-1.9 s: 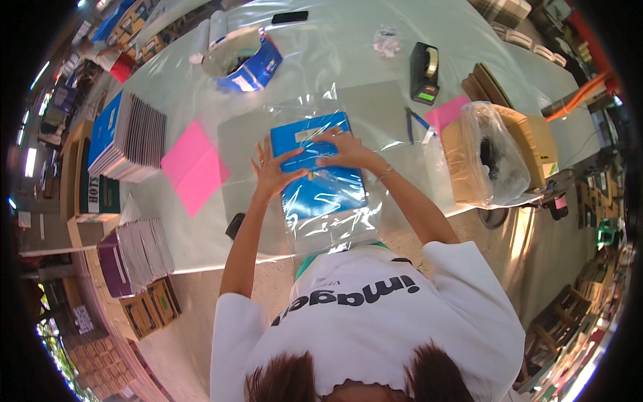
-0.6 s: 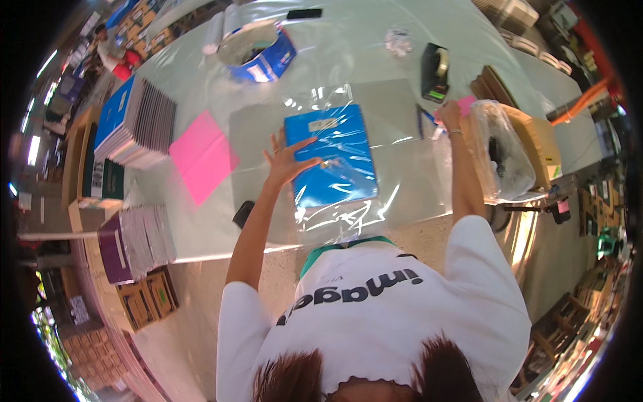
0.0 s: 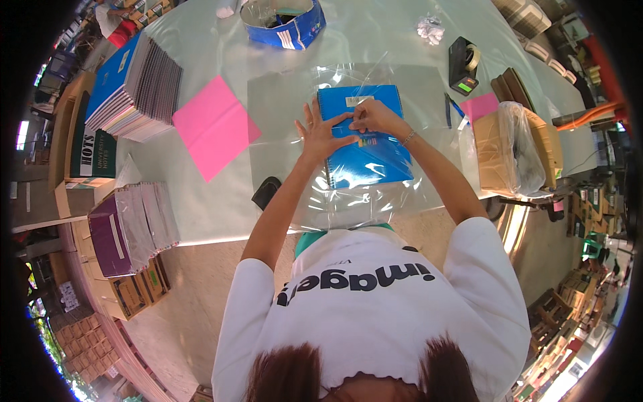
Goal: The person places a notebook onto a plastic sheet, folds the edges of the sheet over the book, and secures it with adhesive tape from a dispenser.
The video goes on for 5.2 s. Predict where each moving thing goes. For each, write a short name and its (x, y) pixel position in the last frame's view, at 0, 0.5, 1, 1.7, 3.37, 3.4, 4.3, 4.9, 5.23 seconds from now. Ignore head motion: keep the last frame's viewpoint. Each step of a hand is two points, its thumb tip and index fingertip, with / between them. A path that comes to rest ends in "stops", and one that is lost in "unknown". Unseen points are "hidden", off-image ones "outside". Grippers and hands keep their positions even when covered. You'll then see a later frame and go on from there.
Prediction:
left hand: (356, 140)/(348, 114) (339, 110)/(324, 87) (314, 64)/(313, 68) (291, 41)/(297, 49) (336, 95)/(333, 94) (336, 94)/(333, 94) (328, 92)/(328, 92) (366, 93)/(360, 84) (387, 99)/(366, 91)
right hand: (350, 127)/(358, 126) (356, 125)/(372, 122) (374, 61)/(371, 57) (391, 65)/(393, 56) (375, 97)/(374, 91) (375, 96)/(374, 92) (366, 86)/(368, 92) (365, 94)/(368, 94) (359, 82)/(361, 79)

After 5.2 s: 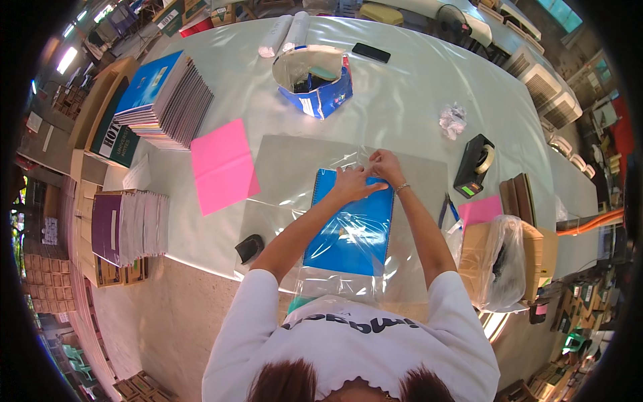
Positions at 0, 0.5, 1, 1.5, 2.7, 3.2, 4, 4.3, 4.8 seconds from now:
piece of clear tape: hidden hidden hidden hidden hidden hidden (455, 207) (371, 187) (365, 189)
left hand: (386, 189)/(371, 174) (384, 192)/(368, 176) (369, 182)/(364, 169) (348, 178)/(338, 166) (346, 176)/(349, 171) (342, 180)/(345, 178) (341, 195)/(357, 185) (340, 199)/(355, 187) (351, 200)/(363, 182)
right hand: (367, 162)/(371, 159) (357, 151)/(358, 150) (358, 150)/(355, 152) (357, 160)/(355, 161) (393, 178)/(393, 171) (477, 171)/(475, 174) (459, 197)/(459, 198) (377, 185)/(378, 189) (365, 182)/(370, 191)

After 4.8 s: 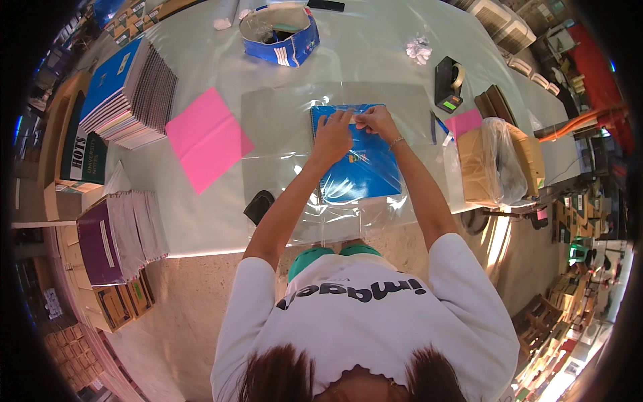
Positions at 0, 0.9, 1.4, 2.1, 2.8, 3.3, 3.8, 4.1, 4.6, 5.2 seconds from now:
left hand: (344, 132)/(351, 112) (323, 251)/(332, 231) (303, 208)/(319, 176) (328, 201)/(330, 171) (337, 209)/(353, 197) (335, 216)/(349, 198) (346, 221)/(356, 200) (345, 211)/(350, 197) (340, 204)/(336, 196) (348, 193)/(346, 183)
right hand: (352, 113)/(358, 121) (394, 256)/(381, 253) (405, 198)/(389, 171) (377, 195)/(370, 171) (375, 207)/(367, 198) (367, 222)/(358, 206) (366, 215)/(365, 210) (363, 215)/(362, 211) (361, 199)/(362, 196) (367, 190)/(370, 182)

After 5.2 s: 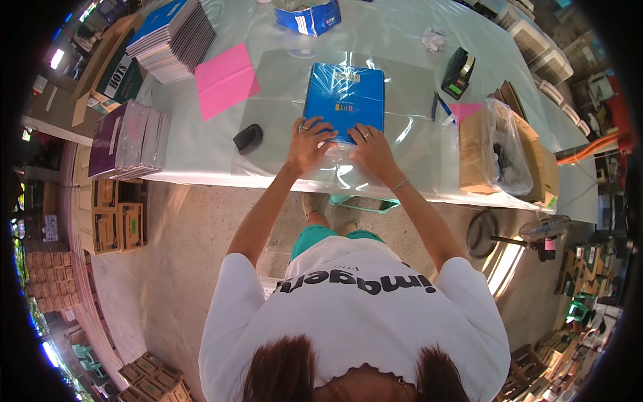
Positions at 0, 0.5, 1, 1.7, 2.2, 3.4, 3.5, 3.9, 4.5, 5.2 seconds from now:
piece of clear tape: hidden hidden hidden hidden (461, 88) (349, 124) (347, 125) (349, 126) hidden hidden
left hand: (335, 145)/(335, 135) (331, 144)/(330, 143) (338, 136)/(331, 136) (336, 137)/(315, 97) (336, 140)/(300, 100) (339, 136)/(306, 95) (339, 136)/(307, 95) (340, 129)/(332, 104) (343, 162)/(343, 130) (324, 165)/(325, 158)
right hand: (353, 145)/(356, 135) (361, 147)/(362, 146) (359, 147)/(365, 139) (452, 89)/(461, 89) (464, 81)/(464, 87) (350, 131)/(353, 126) (349, 132)/(353, 127) (349, 133)/(356, 128) (353, 129)/(365, 123) (368, 68)/(370, 68)

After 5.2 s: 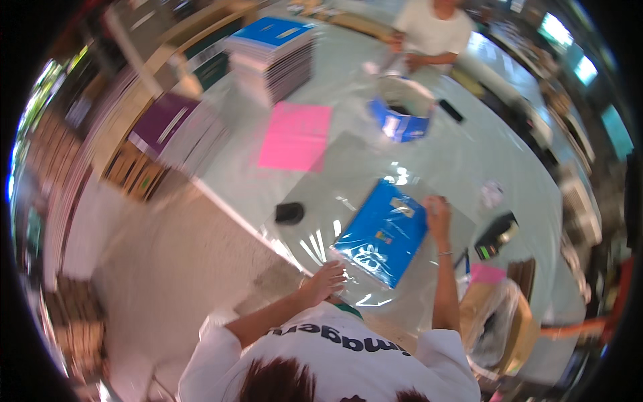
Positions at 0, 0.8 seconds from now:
left hand: (340, 272)/(344, 263) (334, 244)/(353, 249)
right hand: (423, 201)/(425, 201) (422, 187)/(416, 173)

